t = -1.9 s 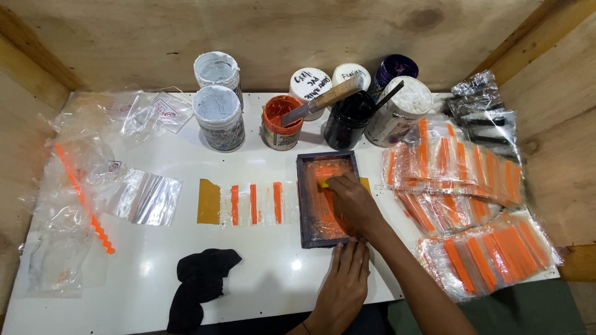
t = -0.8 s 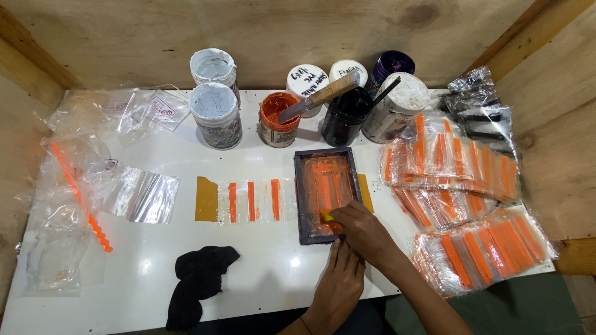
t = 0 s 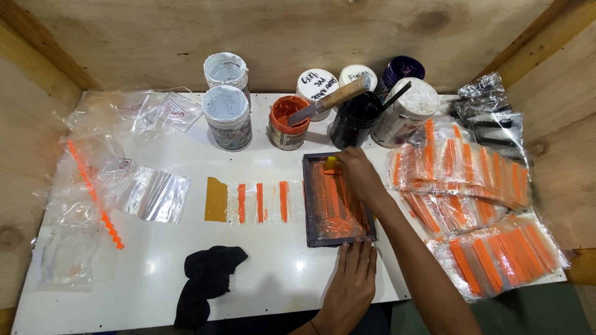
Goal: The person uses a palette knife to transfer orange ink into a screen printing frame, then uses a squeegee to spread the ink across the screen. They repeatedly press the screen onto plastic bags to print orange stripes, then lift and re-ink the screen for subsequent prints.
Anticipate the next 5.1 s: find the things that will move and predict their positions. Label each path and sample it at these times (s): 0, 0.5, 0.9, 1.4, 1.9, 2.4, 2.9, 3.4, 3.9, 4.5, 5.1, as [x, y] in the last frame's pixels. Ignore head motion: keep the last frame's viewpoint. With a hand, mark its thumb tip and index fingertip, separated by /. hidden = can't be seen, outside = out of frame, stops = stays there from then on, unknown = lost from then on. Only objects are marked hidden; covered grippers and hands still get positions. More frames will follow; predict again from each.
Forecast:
left hand: [371, 271]/[375, 248] [368, 270]/[375, 248] [346, 248]/[353, 238] [231, 207]/[234, 190] stops
right hand: [338, 163]/[333, 164] [361, 182]/[367, 170] [358, 184]/[363, 171] [359, 183]/[365, 172] [363, 181]/[367, 170] stops

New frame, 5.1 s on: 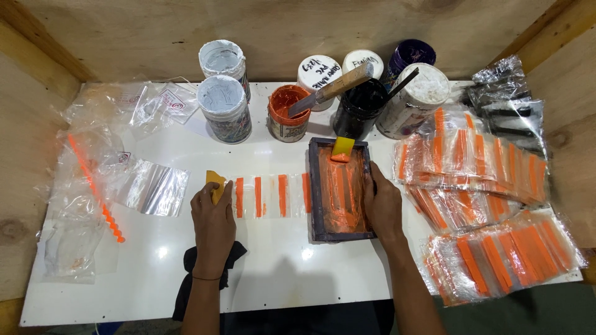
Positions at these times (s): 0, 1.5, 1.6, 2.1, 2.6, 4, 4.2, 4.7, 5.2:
screen printing frame: [344, 189] [302, 264] [302, 264] [309, 262] stops
clear plastic strip with orange stripes: [285, 195] [285, 195] [285, 195] [285, 195] [288, 196] [450, 234] [487, 245] [521, 243] [523, 245]
left hand: [227, 202]/[231, 183] [225, 202]/[228, 182] [225, 202]/[227, 183] [226, 199]/[224, 183] [226, 198]/[225, 190] [348, 240]/[348, 219] [392, 257]/[392, 235] [452, 270]/[447, 244] [467, 272]/[462, 246]
right hand: [367, 174]/[370, 164] [289, 232]/[283, 229] [289, 232]/[283, 228] [339, 187]/[331, 176] [354, 181]/[355, 178] [548, 211]/[548, 199] [577, 217]/[577, 205] [588, 210]/[581, 203] [593, 218]/[577, 222]

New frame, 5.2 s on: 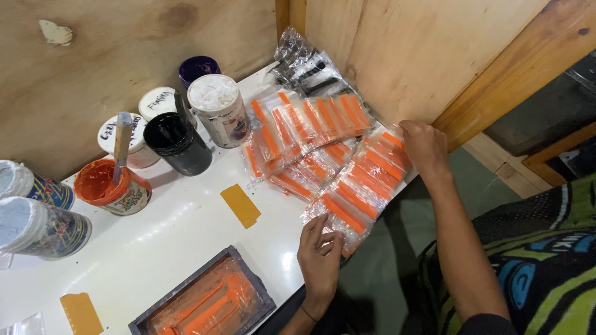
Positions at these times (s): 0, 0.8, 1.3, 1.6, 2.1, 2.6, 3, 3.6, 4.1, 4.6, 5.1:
clear plastic strip with orange stripes: [365, 186] [373, 188] [372, 189] [368, 191] [282, 212] stops
left hand: [339, 234]/[328, 214] [344, 234]/[336, 213] [344, 237]/[336, 217] [333, 245]/[329, 224] [242, 275]/[250, 265] [49, 269]/[49, 259] [43, 272]/[49, 257] [9, 304]/[0, 290] outside outside [3, 327]/outside
right hand: [414, 131]/[408, 139] [421, 141]/[420, 155] [416, 144]/[419, 156] [414, 144]/[409, 136] [287, 218]/[280, 207] [134, 264]/[128, 259] [85, 262]/[76, 259] [57, 289]/[50, 281] [19, 289]/[30, 300] outside/[17, 311] [5, 307]/[25, 302]

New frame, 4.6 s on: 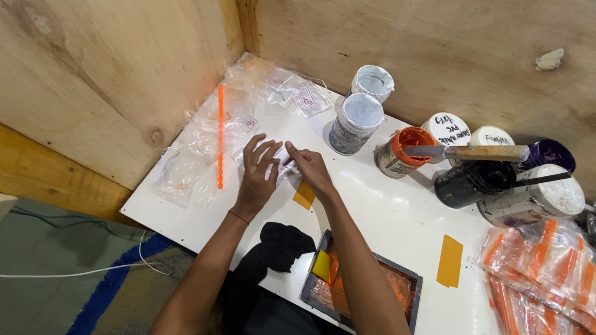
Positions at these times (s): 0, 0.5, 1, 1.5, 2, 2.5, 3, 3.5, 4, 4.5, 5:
plain clear plastic strip: [277, 163] [280, 163] [276, 164] [280, 165] [283, 164] [299, 180] [315, 186] [322, 177] [337, 187] [359, 200] [381, 209]
left hand: [276, 161]/[283, 142] [273, 164]/[286, 148] [278, 165]/[281, 151] [273, 159]/[277, 148] [267, 158]/[277, 149] [275, 164]/[284, 155] [284, 171]/[286, 158] [285, 169]/[287, 158] [286, 169]/[287, 159] [287, 169]/[288, 159] [309, 185]/[317, 179]
right hand: [284, 142]/[281, 163] [282, 154]/[283, 160] [282, 157]/[284, 160] [288, 149]/[285, 156] [296, 156]/[294, 155] [325, 171]/[324, 166] [348, 177]/[348, 172] [354, 195]/[360, 175] [385, 212]/[391, 189] [418, 230]/[425, 204] [434, 241]/[445, 217]

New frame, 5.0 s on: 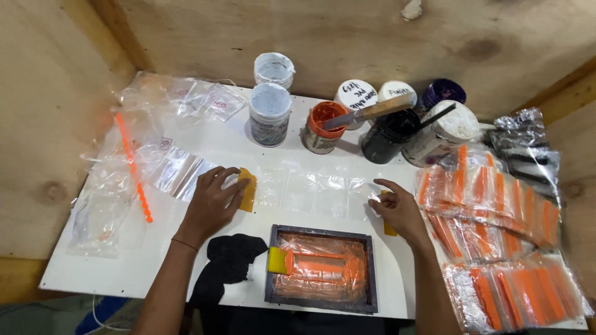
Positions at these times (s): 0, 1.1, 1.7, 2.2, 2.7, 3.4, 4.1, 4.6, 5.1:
screen printing frame: [321, 268] [321, 268] [321, 268] [321, 268] [321, 268] [315, 224] [273, 200] stops
plain clear plastic strip: [314, 193] [324, 200] [319, 197] [318, 197] [324, 204] stops
left hand: [241, 191]/[247, 183] [258, 204]/[261, 193] [257, 203]/[259, 191] [256, 204]/[258, 191] [253, 198]/[256, 189] [242, 211]/[240, 211] [212, 213]/[225, 196] [241, 199]/[239, 185] [239, 202]/[237, 186]
right hand: [371, 207]/[375, 182] [375, 214]/[383, 197] [375, 212]/[382, 195] [376, 211]/[383, 194] [321, 242]/[317, 225] [336, 203]/[337, 193] [297, 197]/[307, 189] stops

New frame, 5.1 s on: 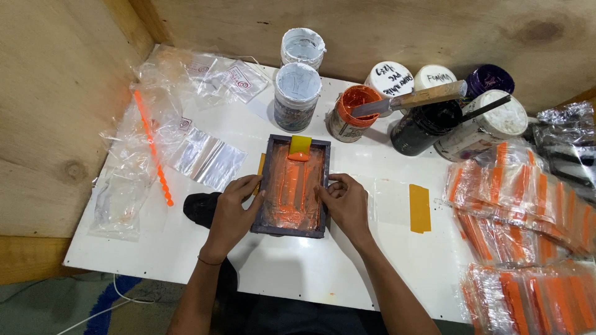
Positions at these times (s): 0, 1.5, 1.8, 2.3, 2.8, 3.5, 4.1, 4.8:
yellow squeegee: [300, 147] [296, 147] [297, 150] [295, 157] [293, 163] [290, 182] [286, 199] [287, 208]
left hand: [262, 191]/[260, 175] [296, 236]/[263, 196] stops
right hand: [317, 186]/[329, 179] [300, 150]/[299, 135] [300, 151]/[297, 141] [298, 156]/[294, 159] [298, 171]/[294, 163] [298, 190]/[293, 183] [293, 205]/[285, 200] [294, 212]/[288, 206]

